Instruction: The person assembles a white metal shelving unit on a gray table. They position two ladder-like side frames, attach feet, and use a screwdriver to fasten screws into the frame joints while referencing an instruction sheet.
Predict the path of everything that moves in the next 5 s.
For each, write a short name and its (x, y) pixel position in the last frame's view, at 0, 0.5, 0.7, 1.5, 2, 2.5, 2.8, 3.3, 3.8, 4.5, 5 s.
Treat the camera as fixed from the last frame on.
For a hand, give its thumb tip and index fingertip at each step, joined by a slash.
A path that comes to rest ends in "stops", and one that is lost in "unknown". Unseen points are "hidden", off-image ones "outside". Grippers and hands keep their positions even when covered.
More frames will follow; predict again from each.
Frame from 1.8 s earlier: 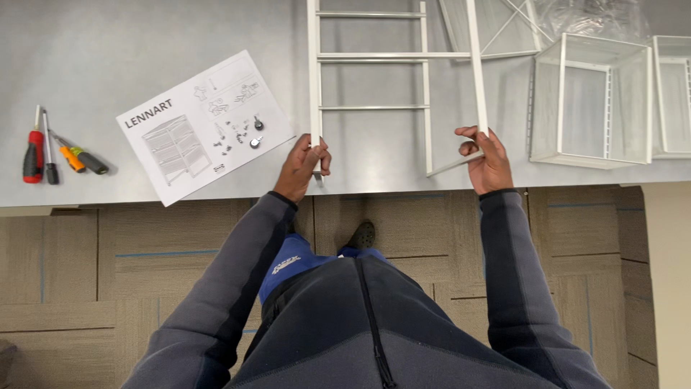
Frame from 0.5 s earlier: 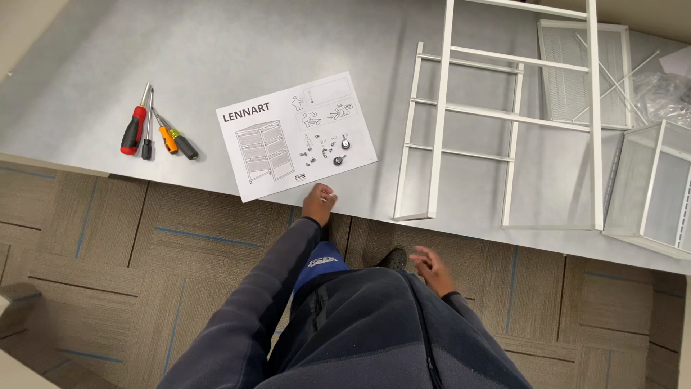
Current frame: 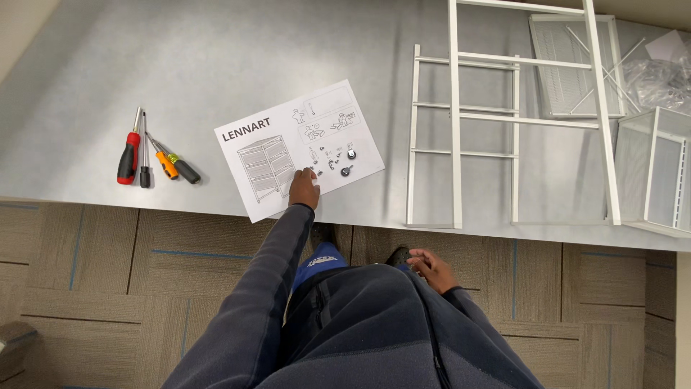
gray and neon-yellow screwdriver: (174, 159) (174, 159) (174, 159) (174, 159) (174, 159) (174, 159) (174, 159) (174, 159) (178, 156) (283, 171) (381, 246)
small metal screw: hidden hidden hidden hidden hidden (353, 199) (350, 203) (345, 210) (358, 223) (370, 237) (429, 240)
left hand: (317, 185)/(313, 177) (315, 178)/(314, 171) (314, 178)/(314, 171) (315, 174)/(313, 167) (311, 174)/(307, 170) (349, 203)/(349, 200) (335, 204)/(330, 203) (243, 169)/(230, 151) (208, 165)/(187, 156) (289, 198)/(273, 186) (366, 270)/(357, 256)
right hand: (413, 258)/(411, 251) (401, 257)/(400, 252) (399, 256)/(399, 252) (390, 246)/(387, 242) (381, 241)/(378, 236) (357, 206)/(351, 197) (338, 202)/(334, 199) (349, 209)/(344, 207) (361, 223)/(355, 222) (370, 237)/(365, 235) (430, 241)/(424, 234)

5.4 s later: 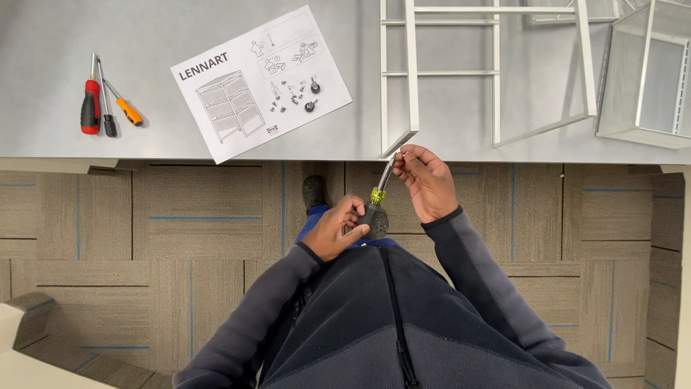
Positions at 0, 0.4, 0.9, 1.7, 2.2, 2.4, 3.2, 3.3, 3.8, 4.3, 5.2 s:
gray and neon-yellow screwdriver: (377, 196) (395, 199) (400, 199) (401, 193) (407, 188) (408, 187) (404, 173) (402, 171) (397, 153) (394, 164) (421, 196)
small metal screw: (398, 152) (438, 166) (463, 161) (448, 149) (444, 142) (444, 141) (440, 108) (440, 108) (440, 108) (440, 108) (472, 118)
left hand: (366, 226)/(360, 213) (378, 228)/(373, 214) (384, 228)/(377, 216) (388, 224)/(380, 214) (397, 218)/(387, 210) (399, 218)/(388, 209) (396, 203)/(385, 198) (394, 203)/(384, 196) (367, 103)/(364, 109) (403, 87)/(406, 74) (431, 130)/(429, 111)
right hand: (407, 154)/(403, 150) (409, 153)/(404, 147) (418, 150)/(410, 146) (410, 145)/(401, 140) (405, 141)/(395, 140) (404, 141)/(395, 139) (389, 188)/(384, 181) (389, 192)/(381, 190) (385, 169)/(372, 171) (373, 186)/(382, 179) (400, 219)/(412, 215)

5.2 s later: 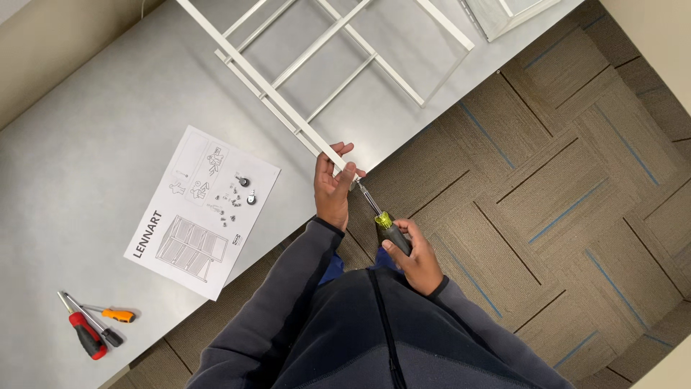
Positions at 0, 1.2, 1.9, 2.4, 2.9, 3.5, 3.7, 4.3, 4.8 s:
white metal shelving frame: (320, 45) (341, 32) (338, 35) (339, 33) (340, 33) (340, 33) (339, 31) (339, 35) (338, 26)
gray and neon-yellow screwdriver: (383, 220) (392, 217) (393, 213) (382, 214) (391, 206) (394, 200) (389, 206) stops
small metal screw: (356, 179) (384, 182) (381, 183) (381, 180) (390, 186) (382, 184) (385, 184) (383, 182) (379, 178)
right hand: (385, 242)/(393, 229) (405, 227)/(401, 227) (393, 232)/(399, 224) (402, 213)/(385, 231) (387, 224)/(408, 209) (397, 214)/(409, 201) (402, 206)/(398, 214) (402, 208)/(385, 231) (392, 221)/(393, 219)

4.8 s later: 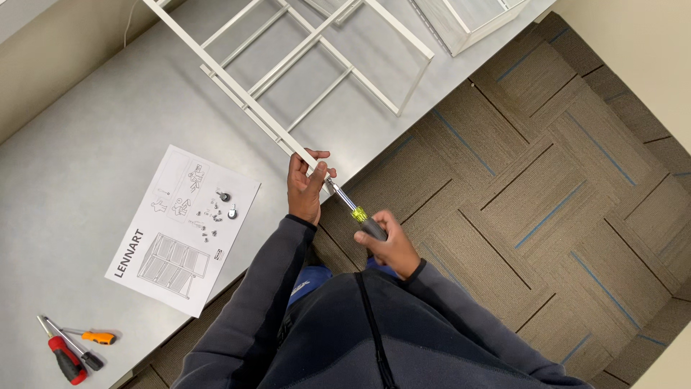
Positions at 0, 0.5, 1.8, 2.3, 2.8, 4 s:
right hand: (366, 228)/(367, 227) (361, 227)/(370, 210) (357, 233)/(364, 222) (370, 226)/(371, 211) (375, 217)/(362, 231) (352, 235)/(367, 226)

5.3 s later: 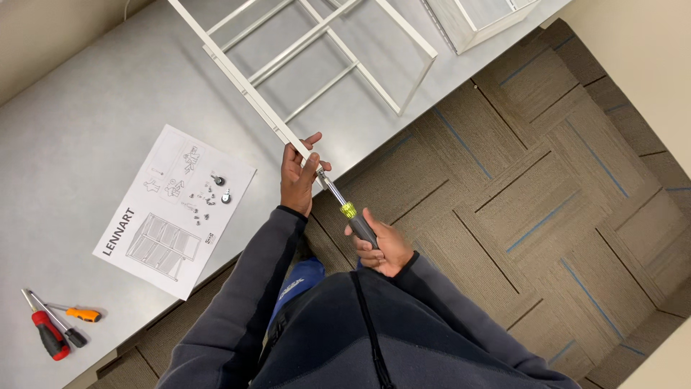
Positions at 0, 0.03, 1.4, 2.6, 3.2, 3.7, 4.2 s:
right hand: (367, 206)/(350, 230) (367, 206)/(349, 231) (367, 215)/(359, 226) (349, 223)/(357, 213) (351, 215)/(366, 205) (352, 214)/(360, 215) (362, 197)/(351, 219)

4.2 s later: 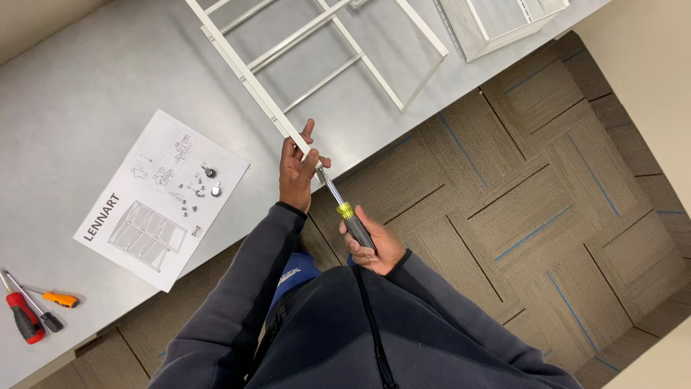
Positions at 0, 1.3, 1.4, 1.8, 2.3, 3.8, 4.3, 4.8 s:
gray and neon-yellow screwdriver: (345, 211) (352, 202) (351, 204) (354, 201) (352, 204) (355, 195) (345, 202) (347, 203)
right hand: (359, 207)/(346, 227) (344, 213)/(354, 212) (346, 207)/(350, 203) (344, 213)/(361, 207) (344, 214)/(359, 210) (345, 202)/(358, 187) (335, 208)/(335, 212) (345, 186)/(325, 199)

